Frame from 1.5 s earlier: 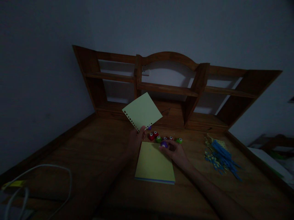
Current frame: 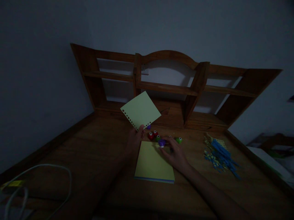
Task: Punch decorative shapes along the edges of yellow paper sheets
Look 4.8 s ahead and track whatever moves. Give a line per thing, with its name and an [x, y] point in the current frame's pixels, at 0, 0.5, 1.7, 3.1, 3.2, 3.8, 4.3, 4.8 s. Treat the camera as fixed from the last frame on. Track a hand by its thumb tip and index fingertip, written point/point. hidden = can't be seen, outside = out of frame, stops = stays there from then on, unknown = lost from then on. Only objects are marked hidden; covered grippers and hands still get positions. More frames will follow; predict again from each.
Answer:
yellow paper sheet with punched edges: [141, 111] [141, 111] [138, 111] [142, 113] [144, 114] [154, 119] stops
left hand: [143, 126]/[144, 133] [143, 126]/[144, 133] [144, 127]/[146, 130] [147, 128]/[149, 126] [147, 128]/[149, 127] [149, 129]/[154, 134] [155, 137]/[154, 137] [154, 135]/[153, 138]

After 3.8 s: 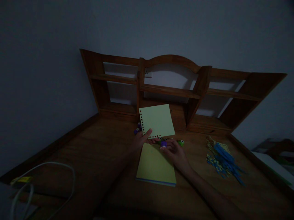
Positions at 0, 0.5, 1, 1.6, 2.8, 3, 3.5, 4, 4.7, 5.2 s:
yellow paper sheet with punched edges: [157, 121] [159, 123] [158, 123] [160, 125] [160, 127] [160, 128] [161, 128] [161, 128] [160, 128] [158, 128]
left hand: [151, 131]/[156, 137] [157, 139]/[156, 139] [156, 137]/[155, 141] [157, 139]/[155, 141] [159, 143]/[158, 145] [159, 143]/[158, 143] [159, 144]/[158, 143] [160, 144]/[158, 144] [160, 145]/[160, 143] [158, 138]/[157, 137]

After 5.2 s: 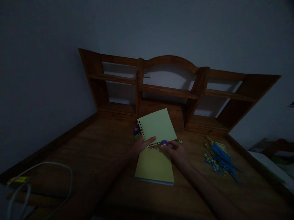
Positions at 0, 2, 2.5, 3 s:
yellow paper sheet with punched edges: [157, 127] [164, 135] [159, 128] [165, 131]
purple craft punch: [164, 143] hidden [174, 149] [174, 149]
left hand: [156, 138]/[155, 137] [155, 136]/[153, 145] [148, 131]/[149, 140] unknown

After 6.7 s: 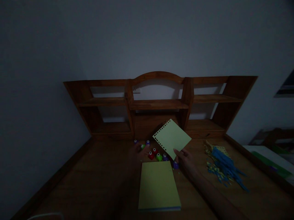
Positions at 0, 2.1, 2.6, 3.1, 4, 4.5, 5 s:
yellow paper sheet with punched edges: [172, 138] [178, 135] [177, 136] [178, 140] [171, 149] [170, 151] [169, 153]
right hand: [176, 150]/[176, 154] [181, 148]/[181, 153] [181, 148]/[181, 153] [172, 153]/[171, 160] [166, 165]/[164, 168] [166, 171]/[165, 166] [167, 162]/[166, 164]

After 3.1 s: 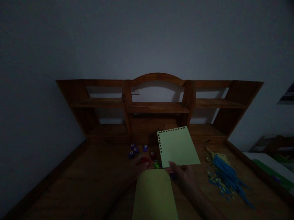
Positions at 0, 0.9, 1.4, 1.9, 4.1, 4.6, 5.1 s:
yellow paper sheet with punched edges: [177, 147] [169, 157] [169, 159] [167, 162] [167, 166] [166, 166] [167, 164]
red craft punch: [145, 163] [148, 165] [149, 165] [149, 167] [151, 169] stops
left hand: [148, 162]/[148, 161] [148, 165]/[151, 161] [151, 170]/[152, 162] [151, 172]/[152, 163] [153, 174]/[154, 166] [153, 172]/[154, 167] [154, 172]/[154, 170]
right hand: [171, 162]/[169, 169] [163, 175]/[162, 178] [163, 183]/[163, 176] [165, 172]/[164, 173] [160, 174]/[159, 181] [158, 175]/[157, 177] [160, 178]/[158, 179]

